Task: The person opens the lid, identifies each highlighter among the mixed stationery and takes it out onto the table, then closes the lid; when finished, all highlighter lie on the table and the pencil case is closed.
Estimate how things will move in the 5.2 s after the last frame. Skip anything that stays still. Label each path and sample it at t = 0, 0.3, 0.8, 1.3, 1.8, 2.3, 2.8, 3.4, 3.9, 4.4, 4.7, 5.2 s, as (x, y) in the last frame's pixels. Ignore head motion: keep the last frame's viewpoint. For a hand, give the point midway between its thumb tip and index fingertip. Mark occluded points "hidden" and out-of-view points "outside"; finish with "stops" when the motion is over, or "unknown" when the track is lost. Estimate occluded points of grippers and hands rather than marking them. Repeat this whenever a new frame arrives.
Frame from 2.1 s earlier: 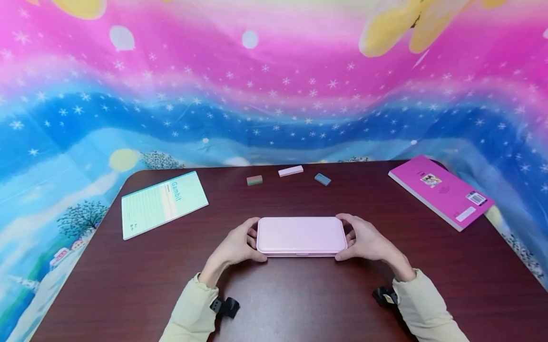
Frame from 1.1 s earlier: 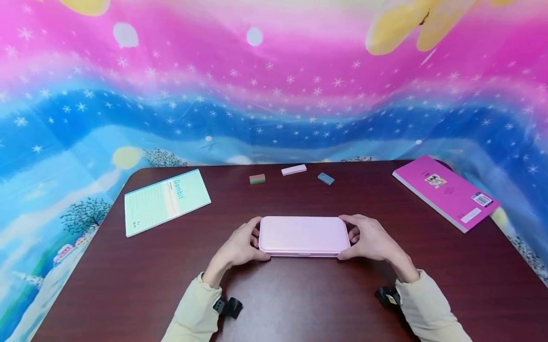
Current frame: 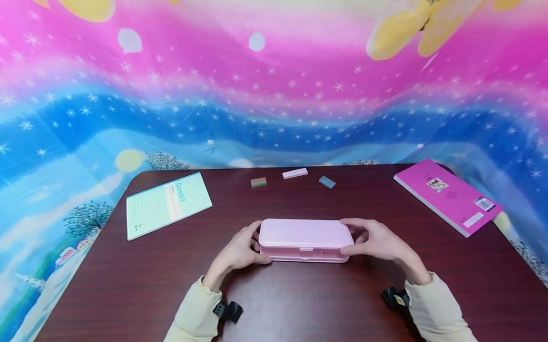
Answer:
pink pencil case: (306, 239) (306, 239) (306, 239) (305, 234) (304, 225) stops
right hand: (337, 236) (339, 237) (343, 224) (342, 212) (337, 201) (333, 202) (335, 198) (328, 200) (308, 223) (305, 232) (305, 233) (305, 237)

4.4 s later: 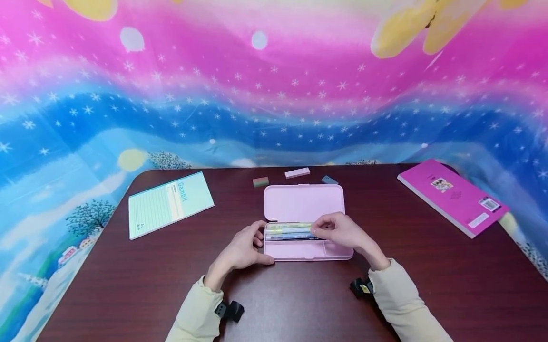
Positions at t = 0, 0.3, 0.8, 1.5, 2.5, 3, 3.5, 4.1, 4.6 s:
blue highlighter: (293, 235) (293, 235) (293, 235) (298, 233) (324, 210) (349, 207) (372, 201) (369, 212) (369, 213)
right hand: (308, 232) (307, 233) (308, 237) (309, 232) (339, 205) (364, 201) (391, 197) (387, 206) (387, 211)

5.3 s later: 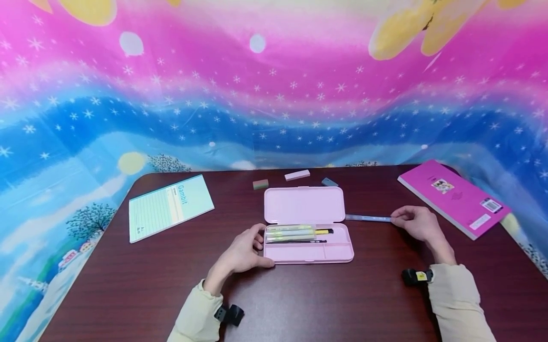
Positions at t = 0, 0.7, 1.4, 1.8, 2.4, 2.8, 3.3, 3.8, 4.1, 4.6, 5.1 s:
pale green highlighter: (291, 233) (291, 233) (291, 233) (291, 233) (290, 233) (291, 234) (292, 234) (292, 234) (296, 232) (299, 229) (304, 224)
right hand: (386, 218) (376, 210) (326, 214) (311, 225) (308, 231) (310, 236) (307, 235) (309, 232) (312, 229) (317, 224) (318, 215)

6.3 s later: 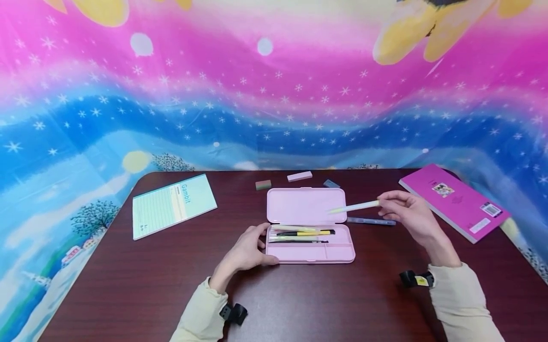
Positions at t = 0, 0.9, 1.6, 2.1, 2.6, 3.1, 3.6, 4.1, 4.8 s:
pale green highlighter: (355, 207) (375, 221) (375, 228) stops
right hand: (374, 201) (393, 215) (393, 226) (394, 227) (393, 222) (348, 212) (317, 220) (314, 227) (312, 237)

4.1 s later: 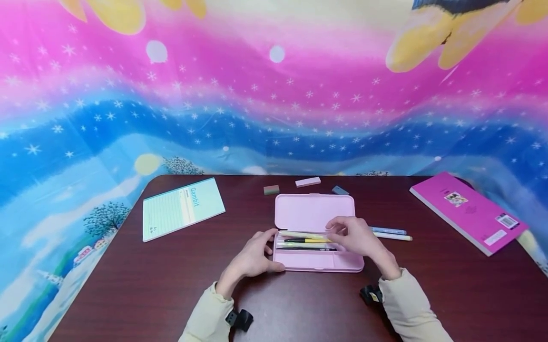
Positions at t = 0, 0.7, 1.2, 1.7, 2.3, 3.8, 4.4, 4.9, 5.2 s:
pale yellow highlighter: (304, 235) (303, 244) (307, 235) (309, 232) (323, 221) (385, 229) (393, 239) stops
right hand: (322, 233) (320, 243) (326, 229) (327, 224) (341, 211) (405, 226) (415, 237) (412, 243) (410, 243)

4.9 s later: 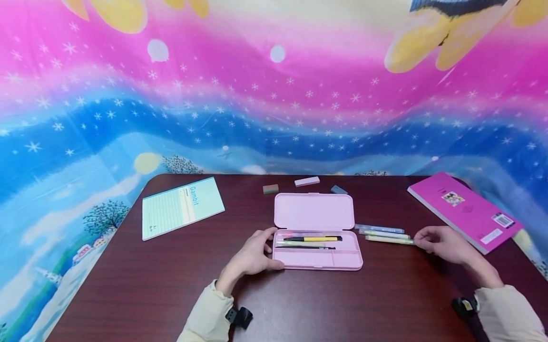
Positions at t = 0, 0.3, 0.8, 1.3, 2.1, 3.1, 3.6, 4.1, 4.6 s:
thin black pen: (308, 248) (308, 248) (308, 248) (308, 248) (308, 248) (308, 248) (307, 245) (308, 242) (315, 232)
right hand: (410, 241) (407, 242) (411, 220) (380, 215) (329, 230) (324, 249) (326, 243) (327, 240) (335, 224)

